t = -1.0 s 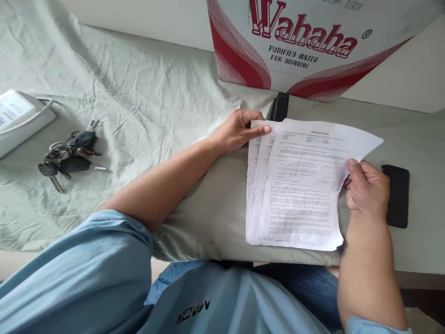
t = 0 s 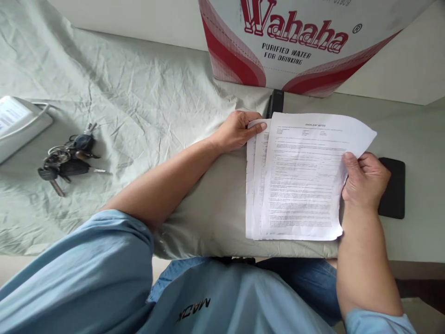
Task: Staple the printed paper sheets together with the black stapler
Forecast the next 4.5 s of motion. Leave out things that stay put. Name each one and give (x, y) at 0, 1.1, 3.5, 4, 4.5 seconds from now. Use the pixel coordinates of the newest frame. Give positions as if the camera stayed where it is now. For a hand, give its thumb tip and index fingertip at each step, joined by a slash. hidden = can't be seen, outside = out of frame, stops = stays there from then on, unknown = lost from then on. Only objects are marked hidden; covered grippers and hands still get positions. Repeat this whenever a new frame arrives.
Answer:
stack of printed white paper sheets: (300, 176) (316, 125) hidden (321, 114) (300, 191)
right hand: (341, 152)/(345, 156) (408, 163)/(361, 146) unknown

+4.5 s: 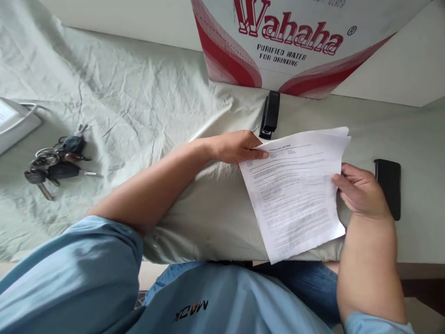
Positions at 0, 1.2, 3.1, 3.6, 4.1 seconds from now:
stack of printed white paper sheets: (296, 193) (297, 188) (291, 176) (291, 177) (293, 174)
left hand: (268, 161)/(251, 163) (257, 125)/(263, 117) (263, 124)/(252, 135) (267, 134)/(256, 132) (264, 126)/(264, 133)
right hand: (326, 175)/(325, 169) (315, 166)/(320, 166) (322, 161)/(326, 161) (332, 157)/(333, 167) (333, 154)/(337, 162)

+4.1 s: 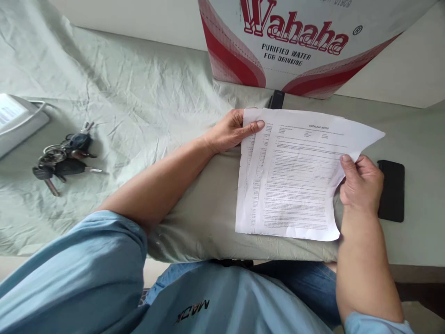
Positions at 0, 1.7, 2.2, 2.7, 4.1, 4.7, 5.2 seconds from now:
stack of printed white paper sheets: (296, 173) (339, 102) (337, 146) (324, 117) (289, 194) (294, 187) (296, 187)
left hand: (268, 125)/(267, 133) (262, 121)/(258, 114) (263, 149)/(248, 136) (258, 117)/(246, 121) (252, 131)/(252, 124) (253, 133)/(259, 116) (258, 124)/(272, 119)
right hand: (336, 154)/(340, 163) (359, 178)/(389, 151) (332, 176)/(363, 148) (321, 174)/(327, 162) (311, 174)/(318, 178) (316, 167)/(323, 174) (317, 162)/(323, 166)

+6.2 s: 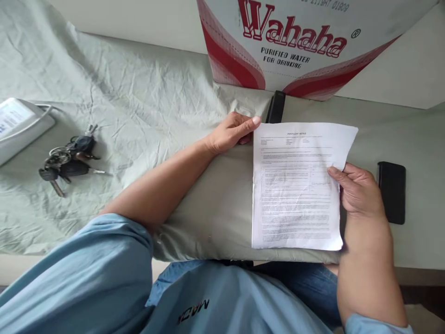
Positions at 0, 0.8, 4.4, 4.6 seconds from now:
stack of printed white paper sheets: (298, 186) (290, 190) (331, 115) (315, 123)
right hand: (325, 168)/(322, 163) (318, 167)/(325, 168) (332, 170)/(339, 156) (347, 166)/(345, 164)

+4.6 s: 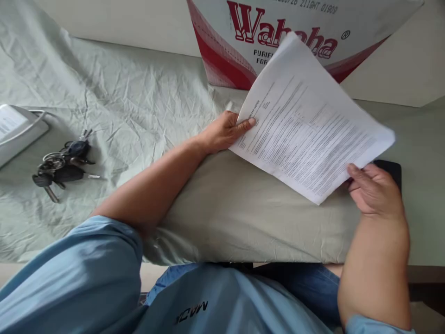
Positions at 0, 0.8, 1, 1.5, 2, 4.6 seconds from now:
stack of printed white paper sheets: (309, 122) (299, 199) (296, 200) (298, 192) (297, 192) (297, 175)
left hand: (259, 125)/(247, 136) (259, 147)/(254, 138) (251, 141)/(249, 129) (255, 136)/(257, 115) (255, 132)/(265, 112) (270, 138)/(248, 138)
right hand: (343, 165)/(342, 162) (315, 166)/(318, 170) (312, 167)/(318, 172) (316, 163)/(321, 169) (316, 162)/(321, 168) (336, 157)/(336, 165)

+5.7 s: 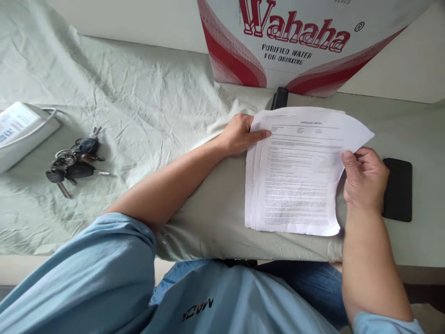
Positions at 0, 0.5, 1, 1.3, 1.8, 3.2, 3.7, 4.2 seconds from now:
stack of printed white paper sheets: (300, 172) (317, 86) (341, 141) (342, 116) (341, 136) (302, 190) (304, 192) (299, 191)
right hand: (342, 150)/(345, 153) (343, 156)/(338, 152) (350, 175)/(382, 158) (354, 175)/(388, 151) (342, 173)/(369, 152) (324, 163)/(329, 171) stops

